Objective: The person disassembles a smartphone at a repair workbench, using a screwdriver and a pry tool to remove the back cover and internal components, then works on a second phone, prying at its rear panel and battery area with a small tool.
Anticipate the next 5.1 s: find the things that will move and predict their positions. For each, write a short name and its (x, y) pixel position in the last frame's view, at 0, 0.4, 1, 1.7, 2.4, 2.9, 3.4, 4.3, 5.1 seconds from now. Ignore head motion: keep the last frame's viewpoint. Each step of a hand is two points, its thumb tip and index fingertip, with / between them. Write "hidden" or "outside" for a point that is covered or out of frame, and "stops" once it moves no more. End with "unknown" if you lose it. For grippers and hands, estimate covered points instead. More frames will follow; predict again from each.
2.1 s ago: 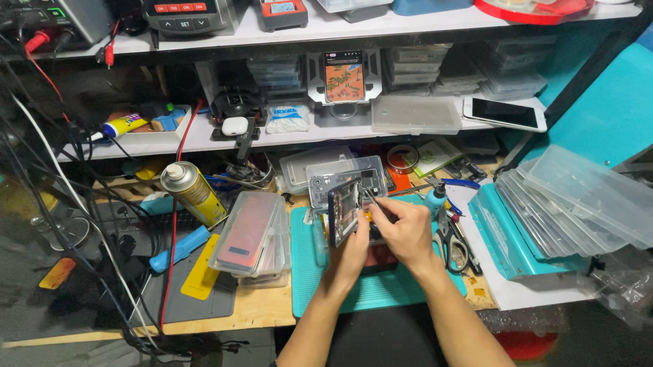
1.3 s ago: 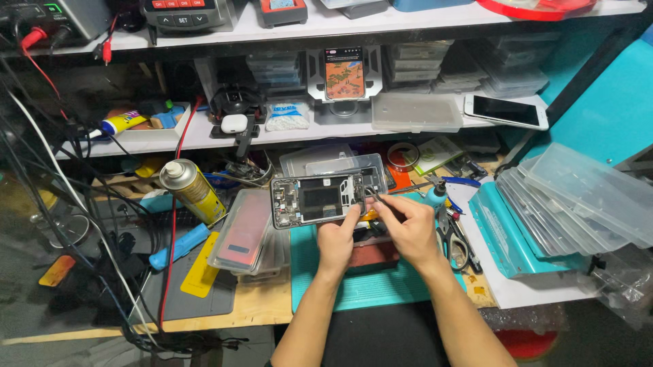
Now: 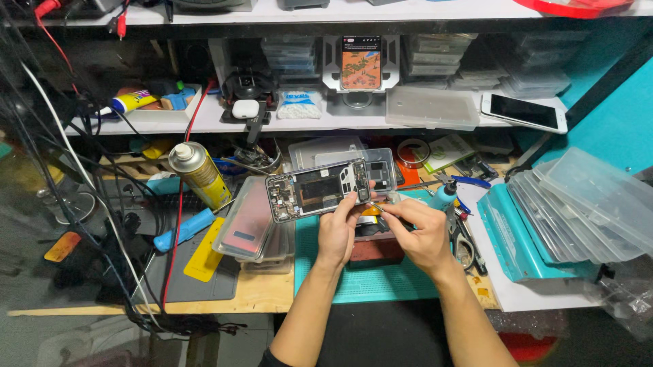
opened smartphone chassis: (317, 191) (317, 190) (311, 192) (315, 192) (321, 197) (320, 193) (319, 189) (319, 165) (303, 160)
curved metal tweezers: (398, 218) (391, 220) (380, 220) (398, 208) (393, 211) (396, 213) (398, 209) (413, 206) (397, 174)
phone motherboard: (282, 198) (282, 197) (276, 201) (280, 202) (288, 208) (284, 199) (283, 194) (284, 176) (266, 166)
left hand: (351, 194)/(363, 184) (349, 193)/(362, 183) (343, 192)/(352, 178) (348, 193)/(359, 179) (353, 196)/(366, 184) (352, 197)/(367, 187) (351, 195)/(365, 184) (356, 168)/(362, 155) (338, 167)/(347, 155)
right hand: (386, 216)/(385, 207) (381, 217)/(377, 206) (374, 216)/(372, 205) (387, 201)/(385, 191) (382, 205)/(379, 194) (384, 205)/(382, 194) (386, 203)/(385, 193) (397, 177)/(393, 167) (376, 171)/(375, 159)

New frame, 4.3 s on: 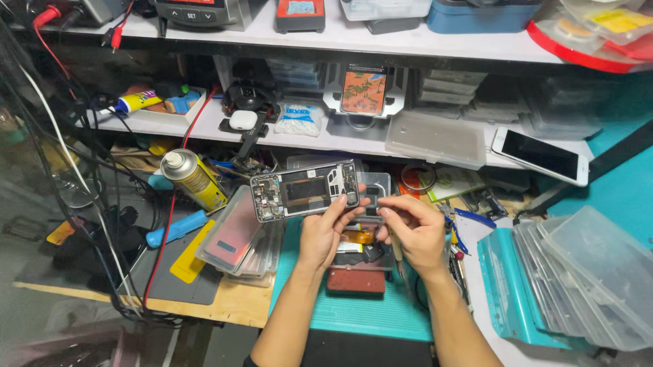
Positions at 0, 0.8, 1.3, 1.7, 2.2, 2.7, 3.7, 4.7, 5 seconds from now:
opened smartphone chassis: (305, 191) (289, 183) (290, 186) (298, 182) (305, 180) (303, 182) (322, 199) (333, 204) (331, 203)
curved metal tweezers: (396, 247) (380, 214) (386, 222) (395, 200) (396, 194) (397, 202) (387, 202) (362, 224) (362, 221)
phone motherboard: (267, 198) (251, 185) (253, 189) (262, 187) (268, 183) (265, 185) (303, 208) hidden hidden
left hand: (342, 198)/(352, 184) (324, 195)/(335, 183) (323, 197)/(336, 188) (331, 187)/(343, 178) (338, 187)/(350, 181) (336, 191)/(349, 184) (347, 199)/(352, 210) (342, 199)/(339, 168) (340, 195)/(342, 191)
right hand: (384, 214)/(382, 201) (359, 207)/(360, 194) (365, 212)/(365, 203) (371, 198)/(368, 199) (375, 191)/(374, 193) (372, 195)/(371, 185) (366, 197)/(366, 188) (349, 206)/(344, 198) (351, 206)/(344, 195)

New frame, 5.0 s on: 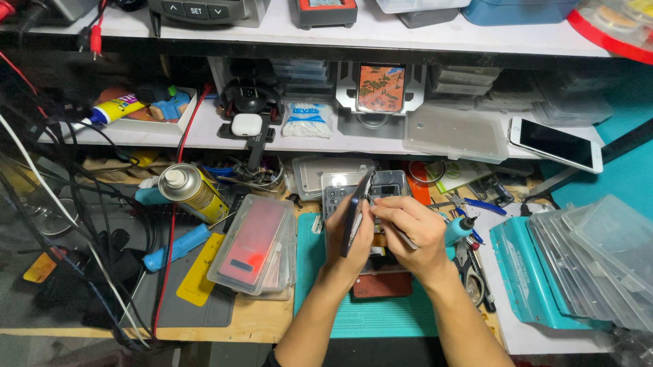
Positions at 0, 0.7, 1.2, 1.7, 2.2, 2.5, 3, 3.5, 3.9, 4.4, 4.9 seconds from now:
opened smartphone chassis: (356, 212) (333, 202) (343, 209) (344, 206) (303, 203) (316, 202) (334, 202) (334, 204) (320, 213) (323, 217) (324, 217)
curved metal tweezers: (399, 233) (417, 220) (398, 226) (394, 230) (451, 221) (431, 236) (442, 236) (409, 214) (399, 229) (391, 239) (391, 237)
phone motherboard: hidden (305, 210) (327, 225) (329, 220) (273, 212) (282, 201) (300, 199) (298, 201) (288, 210) (291, 220) (294, 223)
left hand: (365, 204)/(367, 199) (367, 203)/(373, 210) (371, 203)/(374, 202) (373, 206)/(378, 208) (342, 205)/(348, 202) (351, 216)/(353, 202) (367, 214)/(369, 200) (362, 214)/(368, 206) (348, 221)/(355, 212) (356, 219)/(358, 213) (357, 220)/(356, 219)
right hand: (383, 217)/(377, 207) (393, 211)/(395, 199) (379, 210)/(386, 203) (379, 210)/(382, 204) (428, 216)/(430, 209) (410, 231)/(408, 224) (422, 228)/(428, 220) (425, 223)/(418, 213) (396, 237)/(394, 224) (382, 235)/(388, 231) (379, 233)/(386, 228)

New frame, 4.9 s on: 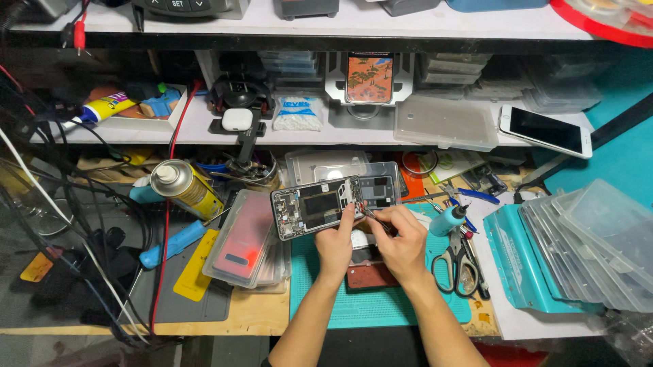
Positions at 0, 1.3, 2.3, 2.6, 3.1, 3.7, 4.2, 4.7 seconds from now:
opened smartphone chassis: (317, 207) (316, 207) (312, 209) (314, 209) (297, 206) (292, 200) (340, 206) (367, 235)
curved metal tweezers: (383, 223) (375, 224) (378, 223) (381, 223) (426, 218) (424, 226) (425, 202) (410, 186)
phone motherboard: (288, 213) (286, 212) (281, 218) (283, 218) (266, 216) (258, 202) (315, 181) (372, 198)
left hand: (350, 208)/(349, 207) (352, 207)/(352, 203) (347, 207)/(345, 203) (348, 208)/(348, 201) (331, 199)/(333, 190) (323, 203)/(318, 192) (358, 230)/(359, 203) (358, 265)/(370, 247)
right hand: (371, 219)/(377, 214) (373, 220)/(375, 218) (372, 219)/(377, 216) (372, 219)/(378, 217) (420, 223)/(424, 223) (419, 233)/(422, 228) (413, 205)/(413, 198) (398, 190)/(388, 188)

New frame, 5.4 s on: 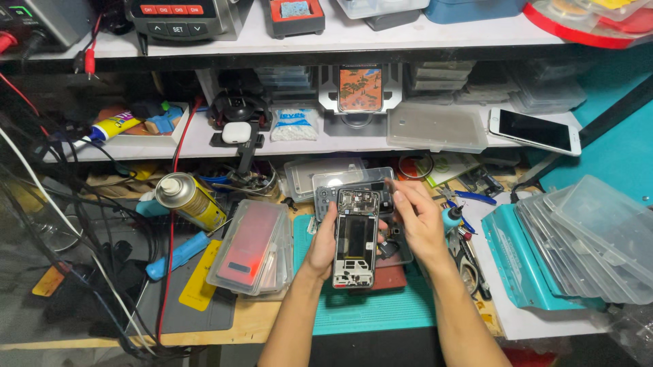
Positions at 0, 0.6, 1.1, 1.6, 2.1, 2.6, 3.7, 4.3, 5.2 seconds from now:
curved metal tweezers: (406, 199) (395, 213) (397, 214) (403, 212) (396, 212) (416, 212) (407, 216) (406, 211) (400, 215)
phone motherboard: (358, 203) (363, 208) (362, 210) (359, 207) (361, 209) (372, 204) (352, 200) (350, 200) (344, 196)
left hand: (332, 202)/(377, 208) (339, 207)/(376, 219) (339, 207)/(379, 219) (334, 203)/(375, 211) (338, 205)/(374, 213) (340, 201)/(383, 211) (330, 200)/(370, 205) (351, 211)/(370, 208) (346, 209)/(362, 205)
right hand: (394, 196)/(388, 182) (380, 216)/(379, 209) (382, 217)/(380, 212) (389, 214)/(392, 204) (385, 213)/(385, 206) (402, 210)/(402, 205) (395, 215)/(397, 208) (394, 208)/(395, 200) (388, 214)/(391, 206)

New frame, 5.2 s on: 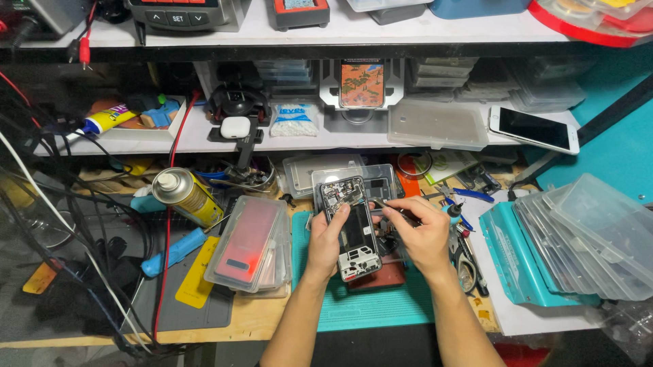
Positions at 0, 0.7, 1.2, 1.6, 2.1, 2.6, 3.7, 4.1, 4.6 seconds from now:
opened smartphone chassis: (351, 227) (354, 230) (355, 233) (354, 233) (353, 236) (356, 237) (339, 227) (302, 218) (301, 222)
curved metal tweezers: (400, 212) (399, 212) (401, 209) (401, 209) (403, 204) (406, 206) (447, 211) (420, 220) (389, 227)
phone motherboard: (344, 193) (348, 195) (352, 199) (350, 199) (355, 202) (361, 204) (406, 199) (379, 222) (355, 237)
left hand: (346, 206)/(362, 201) (348, 207)/(363, 203) (353, 212)/(370, 210) (351, 211)/(368, 208) (351, 213)/(369, 209) (358, 216)/(374, 211) (336, 210)/(348, 198) (298, 209)/(306, 188) (297, 212)/(306, 191)
right hand: (388, 211)/(391, 203) (386, 209)/(384, 203) (388, 205)/(386, 200) (390, 205)/(388, 200) (388, 204)/(389, 197) (393, 205)/(393, 201) (441, 211)/(444, 209) (413, 219)/(413, 217) (384, 229)/(384, 230)

